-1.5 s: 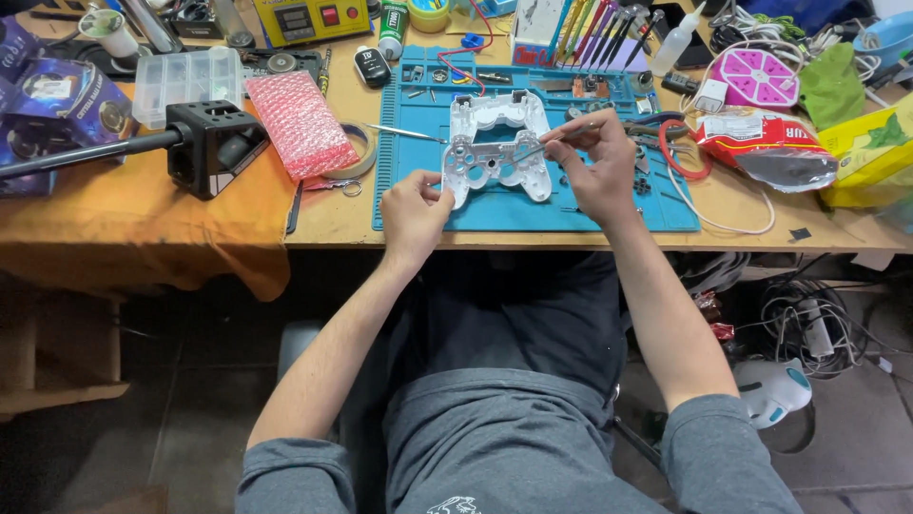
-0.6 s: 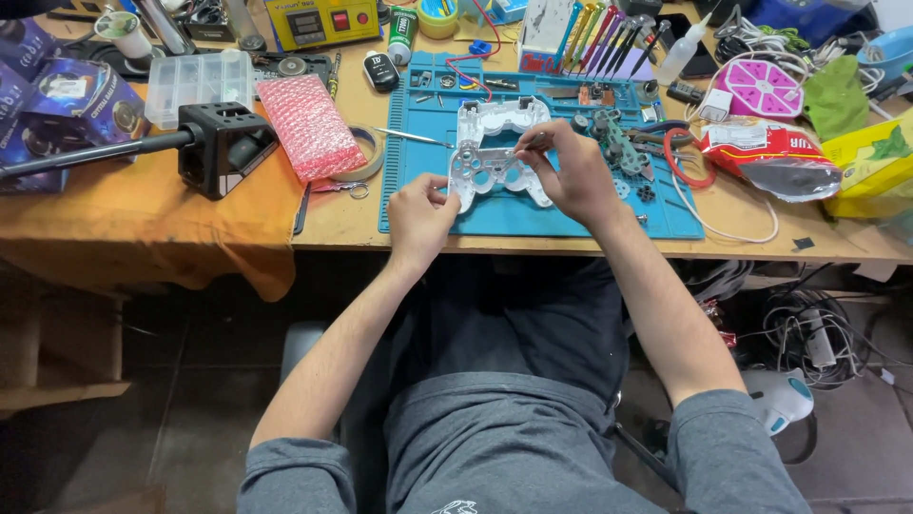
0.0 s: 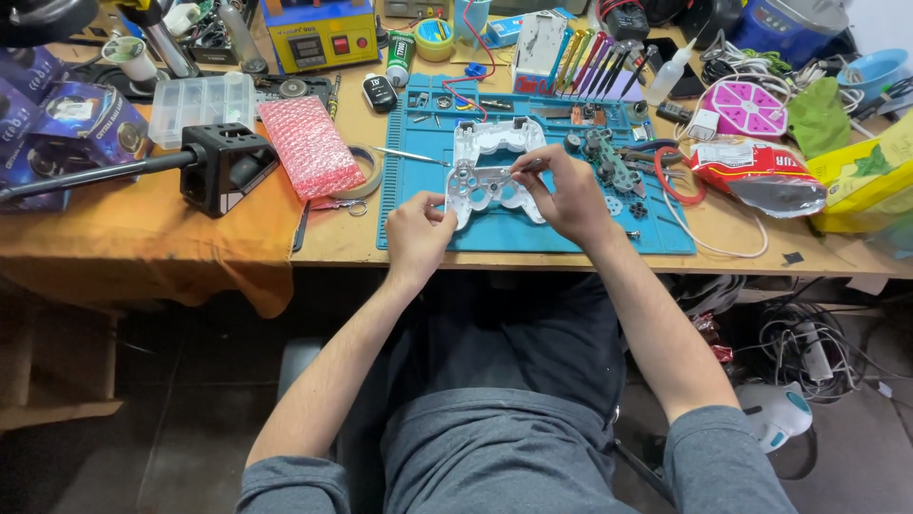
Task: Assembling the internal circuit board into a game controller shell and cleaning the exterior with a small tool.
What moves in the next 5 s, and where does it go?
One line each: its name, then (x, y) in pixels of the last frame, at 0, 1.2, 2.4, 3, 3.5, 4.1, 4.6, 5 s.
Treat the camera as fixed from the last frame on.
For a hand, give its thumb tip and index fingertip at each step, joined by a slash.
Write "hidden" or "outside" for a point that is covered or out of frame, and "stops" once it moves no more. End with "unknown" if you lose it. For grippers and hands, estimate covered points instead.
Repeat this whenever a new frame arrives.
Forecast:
white controller front shell: (495, 187) (496, 186) (496, 188) (492, 185) (546, 206) (566, 234) stops
metal tweezers: (525, 170) (619, 166) (618, 176) (725, 175) (786, 202) (738, 226) hidden hidden
left hand: (450, 215)/(446, 200) (450, 216)/(446, 201) (445, 216)/(443, 201) (446, 205)/(444, 201) (489, 232)/(483, 218) (505, 243)/(504, 236) stops
right hand: (516, 171)/(518, 164) (618, 154)/(636, 150) (619, 167)/(632, 159) (724, 158)/(734, 152) (795, 176)/(805, 181) (761, 217)/(766, 223) (690, 209)/(695, 195) (680, 211)/(679, 200)

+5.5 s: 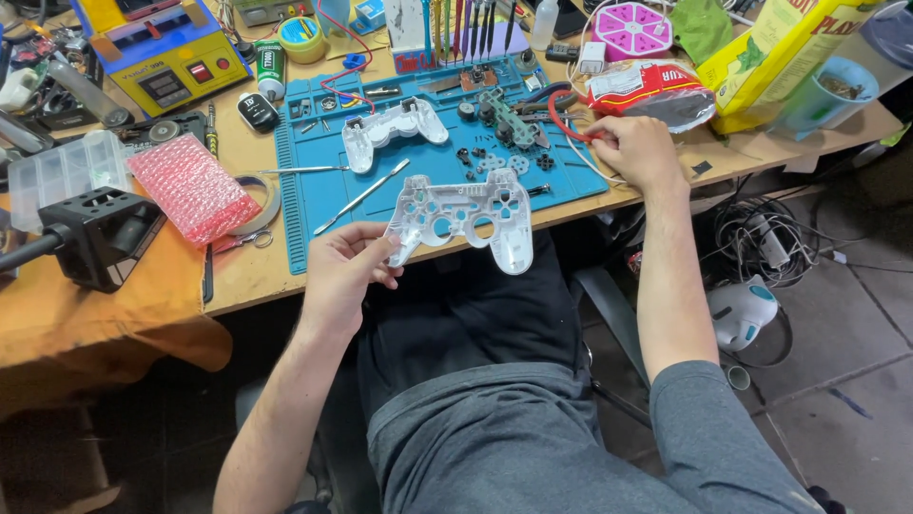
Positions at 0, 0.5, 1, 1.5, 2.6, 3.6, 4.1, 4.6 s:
white controller front shell: (461, 211) (464, 215) (464, 214) (454, 193) (396, 245) (405, 273) (384, 267) (239, 239)
left hand: (399, 239)/(401, 227) (402, 239)/(404, 227) (402, 240)/(403, 227) (393, 230)/(392, 217) (290, 229)/(360, 174) (354, 212)/(421, 231) (347, 207)/(395, 181) (158, 214)/(232, 182)
right hand: (593, 145)/(587, 135) (587, 138)/(580, 131) (592, 138)/(580, 129) (581, 125)/(574, 111) (460, 319)/(454, 248) (433, 354)/(425, 296) (419, 340)/(404, 277) (414, 336)/(395, 297)

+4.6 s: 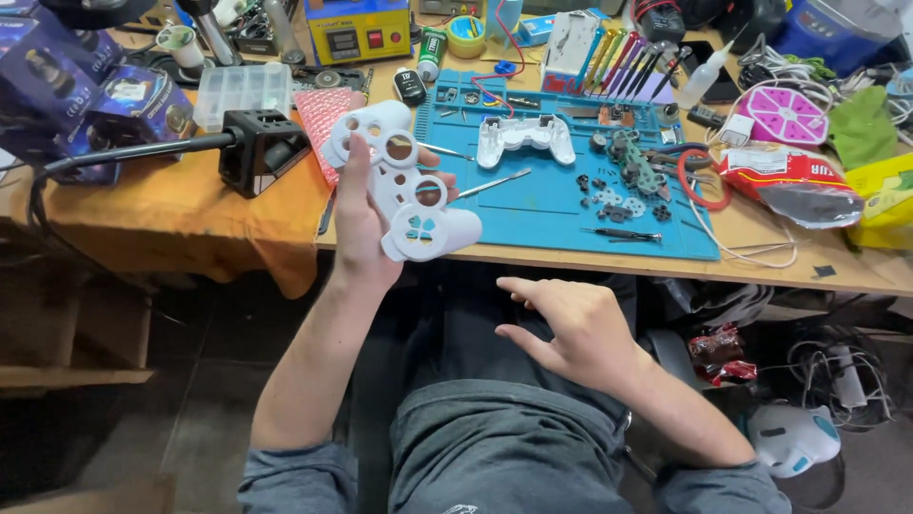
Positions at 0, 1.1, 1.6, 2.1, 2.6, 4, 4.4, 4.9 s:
white controller front shell: (399, 181) (166, 164) (319, 162) (420, 190) (441, 180) (471, 202) (469, 200) (463, 203)
left hand: (352, 137)/(412, 131) (24, 183)/(145, 121) (208, 130)/(327, 119) (358, 121)/(455, 166) (406, 120)/(473, 160) (455, 158)/(506, 164) (455, 155)/(506, 161) (447, 153)/(497, 156)
right hand: (505, 323)/(504, 281) (493, 336)/(506, 328) (495, 333)/(509, 322) (505, 318)/(514, 310) (501, 280)/(514, 273) outside outside unknown

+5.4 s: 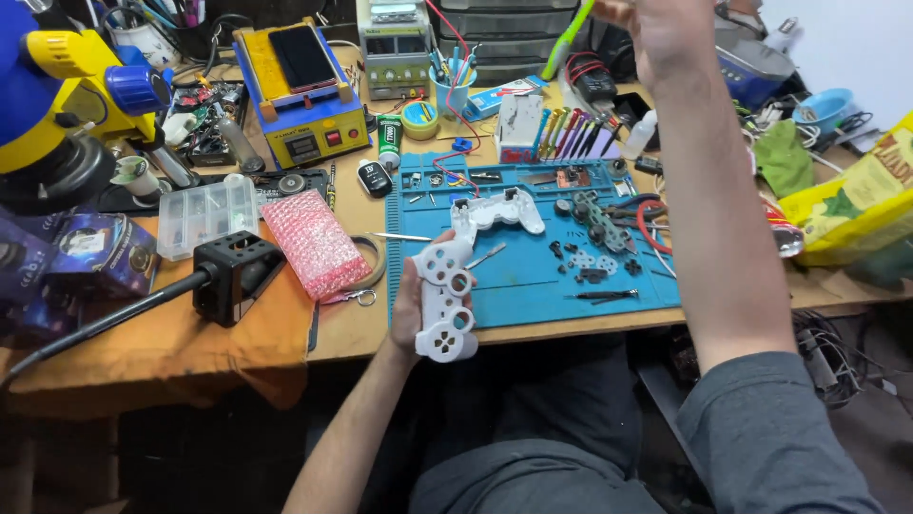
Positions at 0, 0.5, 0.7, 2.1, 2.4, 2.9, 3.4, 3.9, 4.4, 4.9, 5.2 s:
white controller front shell: (445, 300) (482, 374) (531, 425) (552, 429) (546, 431) (550, 430) (552, 422) (541, 396) (550, 415) (535, 399) (547, 415)
green toothbrush: (569, 36) (680, 294) (688, 376) (590, 441) (583, 411) (573, 461) (569, 457) (598, 430) (599, 375) (574, 405) (575, 409)
left hand: (404, 261)/(454, 236) (421, 327)/(495, 276) (478, 373)/(545, 314) (531, 359)/(586, 367) (529, 357)/(593, 386) (534, 361)/(590, 380) (530, 350)/(582, 363) (533, 350)/(543, 315) (538, 352)/(585, 353) (508, 339)/(555, 324) (517, 357)/(560, 333)
right hand: outside (697, 288)/(679, 269) (690, 355)/(676, 324) (592, 446)/(576, 448) (587, 422)/(585, 420) (588, 462)/(579, 459) (594, 446)/(585, 453) (621, 463)/(590, 436) (617, 397)/(602, 383) (591, 419)/(573, 407) (592, 420)/(577, 411)

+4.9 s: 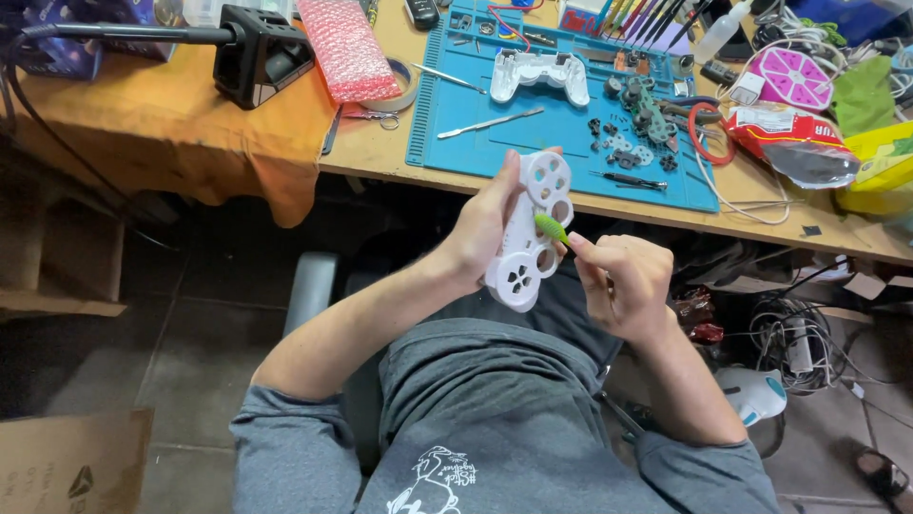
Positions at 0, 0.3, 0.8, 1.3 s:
left hand: (519, 155)/(571, 163) (524, 172)/(574, 168) (497, 149)/(560, 150) (508, 167)/(564, 157)
right hand: (582, 252)/(567, 237) (582, 254)/(570, 240) (593, 266)/(583, 258) (582, 259)/(577, 253)

